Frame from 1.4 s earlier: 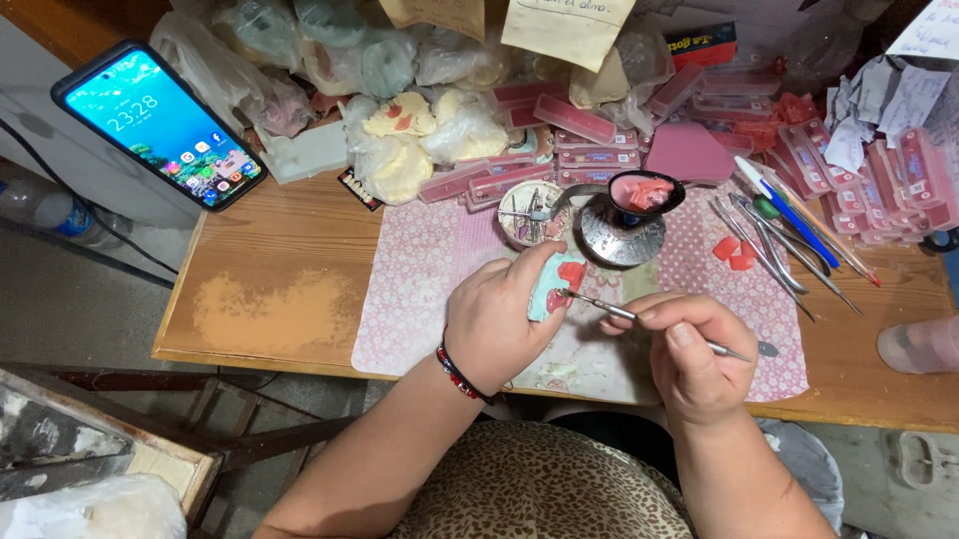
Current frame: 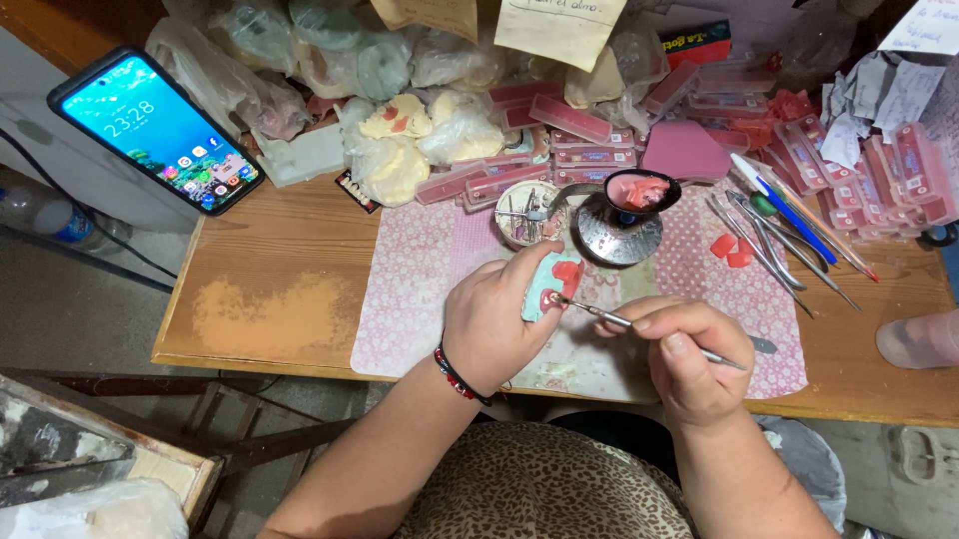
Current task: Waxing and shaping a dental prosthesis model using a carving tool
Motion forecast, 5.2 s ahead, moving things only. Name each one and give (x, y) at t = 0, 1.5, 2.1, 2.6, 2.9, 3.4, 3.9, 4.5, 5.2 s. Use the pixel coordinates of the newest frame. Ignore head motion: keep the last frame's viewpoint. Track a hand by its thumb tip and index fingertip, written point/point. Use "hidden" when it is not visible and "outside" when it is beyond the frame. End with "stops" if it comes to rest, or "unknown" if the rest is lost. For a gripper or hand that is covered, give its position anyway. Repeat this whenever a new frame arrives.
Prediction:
slim metal wax carving tool: (649, 331) (655, 328) (643, 325) (695, 306) (743, 232) (743, 261) (666, 294) (748, 252) (710, 285)
left hand: (553, 301)/(553, 246) (551, 302)/(551, 246) (552, 301)/(552, 246) (557, 290)/(548, 252) (552, 295)/(547, 252) (544, 302)/(551, 275) (557, 299)/(561, 269) (545, 304)/(565, 259) (549, 301)/(562, 261)
right hand: (664, 347)/(634, 339) (670, 345)/(639, 334) (663, 341)/(632, 329) (713, 308)/(681, 297) (750, 229)/(738, 220) (741, 264)/(734, 248) (702, 288)/(669, 285) (759, 253)/(742, 242) (688, 309)/(687, 292)

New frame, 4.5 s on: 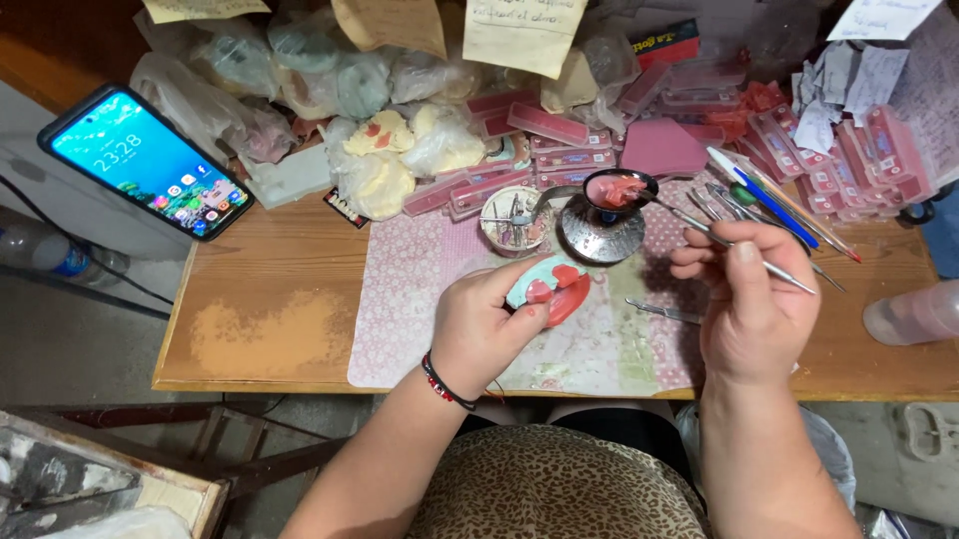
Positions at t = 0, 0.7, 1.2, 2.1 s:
slim metal wax carving tool: (727, 243) (692, 278) (636, 300) (643, 311)
left hand: (534, 307)/(551, 261) (539, 303)/(548, 263) (547, 298)/(552, 272) (576, 336)/(542, 251)
right hand: (737, 243)/(720, 234) (673, 302)/(671, 285) (558, 334)/(614, 323) (597, 330)/(628, 332)

